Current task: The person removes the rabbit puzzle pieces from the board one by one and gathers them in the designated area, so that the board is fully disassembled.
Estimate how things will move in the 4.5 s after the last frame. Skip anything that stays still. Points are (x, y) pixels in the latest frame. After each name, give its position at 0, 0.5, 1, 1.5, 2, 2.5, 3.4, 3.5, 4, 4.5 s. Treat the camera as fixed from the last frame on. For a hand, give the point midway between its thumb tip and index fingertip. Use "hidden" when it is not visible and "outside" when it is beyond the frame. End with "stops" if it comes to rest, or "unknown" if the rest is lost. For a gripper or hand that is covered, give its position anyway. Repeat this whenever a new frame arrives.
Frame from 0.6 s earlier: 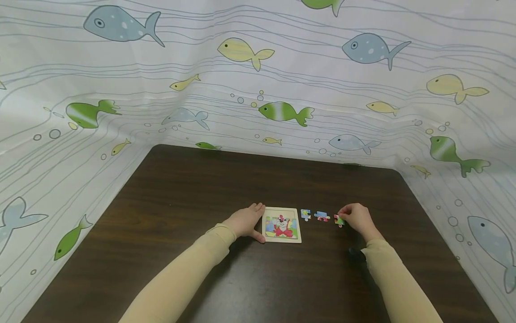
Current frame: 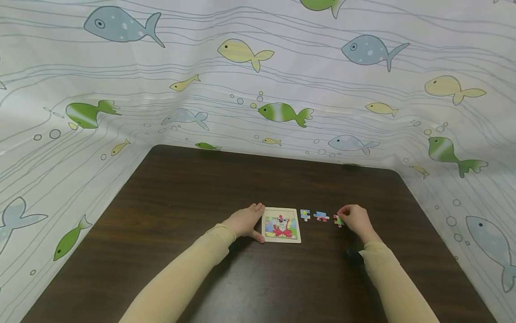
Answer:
right hand: (337, 218) (336, 216) (330, 212) (318, 212) (304, 212) (292, 215) (272, 223) stops

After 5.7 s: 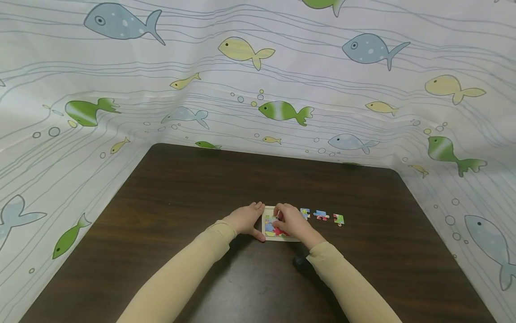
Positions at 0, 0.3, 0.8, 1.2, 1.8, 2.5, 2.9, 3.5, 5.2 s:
pale green and cream edge puzzle piece: (270, 221) (270, 221) (270, 220) (270, 220) (270, 220) (270, 220) (269, 221) (270, 221) (306, 224)
right hand: (269, 222) (269, 222) (269, 222) (270, 221) (270, 221) (269, 222) (266, 225) (266, 223) (304, 223)

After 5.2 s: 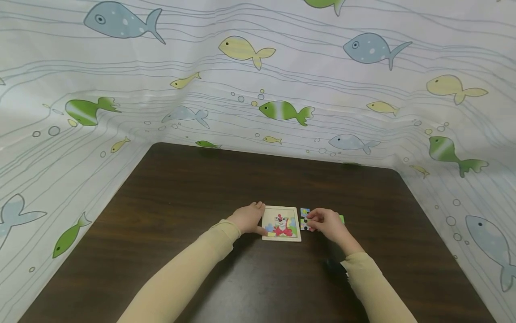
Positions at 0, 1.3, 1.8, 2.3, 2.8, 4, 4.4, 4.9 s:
right hand: (304, 223) (302, 223) (288, 221) (276, 223) stops

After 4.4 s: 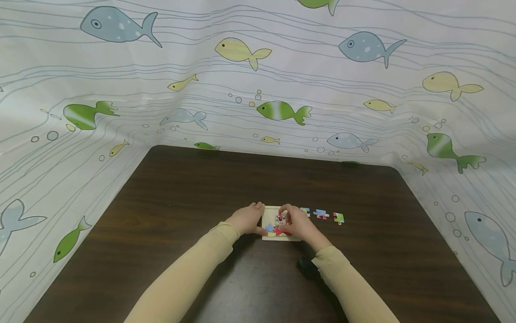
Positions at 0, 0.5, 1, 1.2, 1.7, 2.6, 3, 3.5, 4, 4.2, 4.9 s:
white and red rabbit-face puzzle piece: (281, 220) (282, 219) (282, 219) (282, 219) (284, 220) (307, 224) (315, 226) (323, 231) stops
right hand: (274, 222) (275, 221) (277, 217) (278, 216) (280, 216) (304, 221) (313, 223) (320, 227) stops

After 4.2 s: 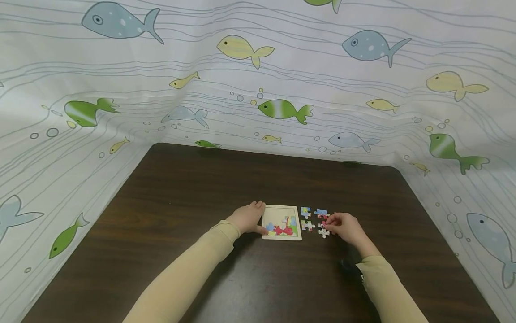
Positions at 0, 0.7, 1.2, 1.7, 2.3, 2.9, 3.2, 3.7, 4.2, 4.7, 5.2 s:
right hand: (323, 228) (323, 229) (317, 222) (302, 220) (288, 222) (281, 225) (281, 224) (281, 223) (283, 222) (284, 220) (286, 217)

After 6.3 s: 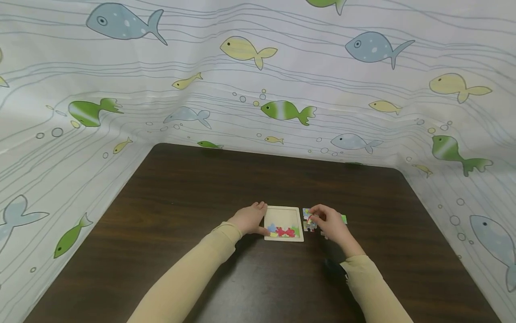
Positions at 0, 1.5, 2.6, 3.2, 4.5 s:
blue and cream edge puzzle piece: (312, 221) (344, 234) (344, 235) hidden (343, 236)
right hand: (307, 217) (339, 233) (339, 233) (320, 221) (270, 232)

